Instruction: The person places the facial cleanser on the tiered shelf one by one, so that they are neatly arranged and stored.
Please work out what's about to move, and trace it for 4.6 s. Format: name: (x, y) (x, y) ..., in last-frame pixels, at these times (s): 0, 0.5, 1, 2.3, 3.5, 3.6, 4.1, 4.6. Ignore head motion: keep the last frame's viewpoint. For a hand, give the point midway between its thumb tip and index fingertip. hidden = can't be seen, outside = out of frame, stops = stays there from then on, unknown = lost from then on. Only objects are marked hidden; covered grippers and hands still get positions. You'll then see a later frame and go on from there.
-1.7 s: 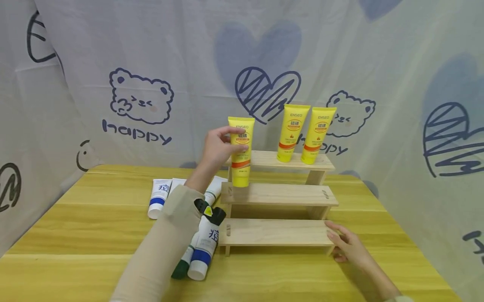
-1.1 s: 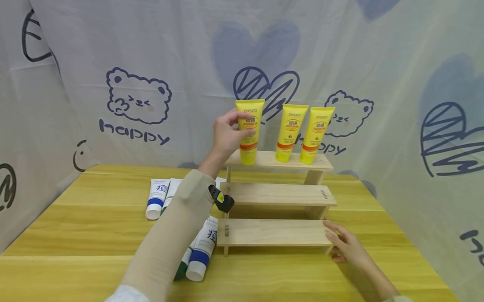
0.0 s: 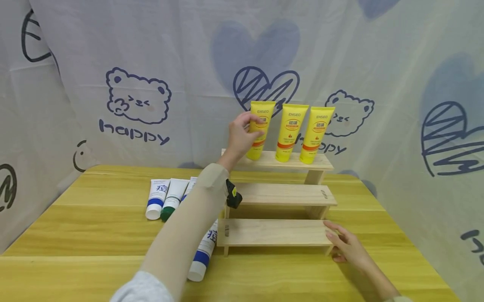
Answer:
left hand: (260, 129) (253, 128) (252, 130) (230, 155) (198, 198) (197, 202) (193, 217) (192, 221)

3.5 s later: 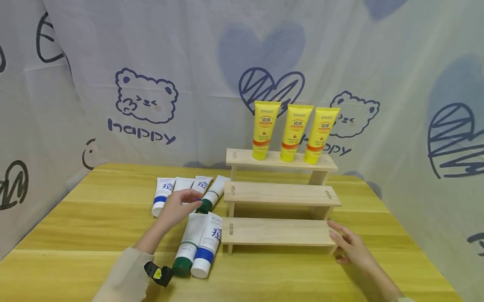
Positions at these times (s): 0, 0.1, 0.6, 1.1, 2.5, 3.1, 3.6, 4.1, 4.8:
white tube with green cap: (190, 244) (190, 244) (190, 244) (190, 244) (185, 243) (185, 230) (200, 224) (220, 216) (247, 210)
left hand: (203, 196) (202, 200) (198, 216) (197, 219) (194, 223) (192, 209) (204, 203) (222, 196) (247, 191)

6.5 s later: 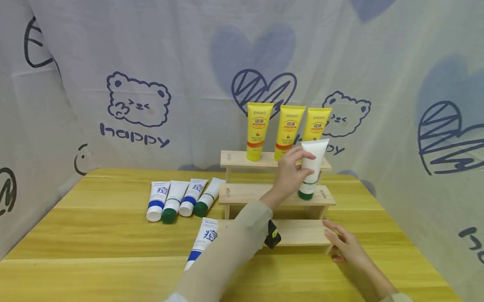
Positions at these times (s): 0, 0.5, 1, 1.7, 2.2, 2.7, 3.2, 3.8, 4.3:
left hand: (309, 165) (312, 168) (311, 172) (301, 169) (284, 177) (263, 186) (237, 193) (210, 200) (205, 215)

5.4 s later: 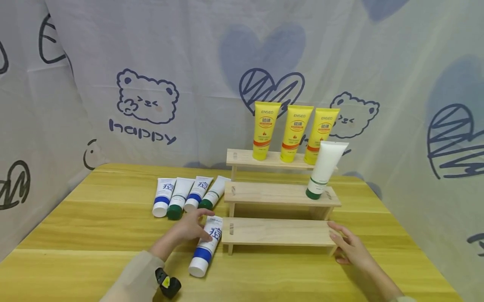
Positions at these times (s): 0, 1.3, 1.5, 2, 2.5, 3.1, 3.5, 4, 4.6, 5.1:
white tube with blue band: (207, 246) (202, 244) (202, 242) (202, 237) (201, 227) (217, 209) (236, 200) (254, 186) (268, 175) (280, 167)
left hand: (213, 223) (213, 228) (213, 225) (209, 217) (207, 208) (220, 192) (237, 184) (252, 171) (267, 163) (279, 158)

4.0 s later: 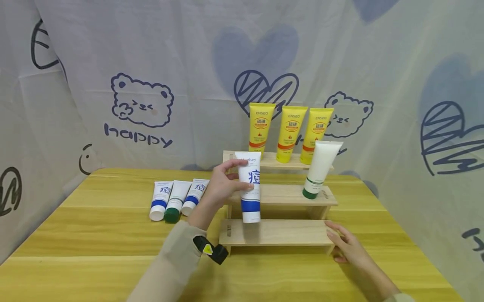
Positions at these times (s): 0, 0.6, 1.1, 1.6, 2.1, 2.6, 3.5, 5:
white tube with blue band: (250, 187) (264, 176) (277, 168) (287, 167) stops
left hand: (248, 173) (263, 164) (274, 159) (285, 162) (285, 162) (279, 162) (247, 181) (163, 186)

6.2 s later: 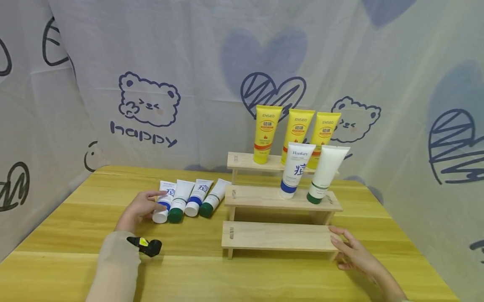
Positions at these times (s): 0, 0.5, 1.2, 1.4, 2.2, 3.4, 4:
white tube with blue band: (164, 201) (163, 203) (157, 201) (155, 198) (164, 185) (202, 168) (230, 167)
left hand: (169, 198) (169, 201) (164, 200) (163, 197) (173, 188) (207, 180) (235, 180)

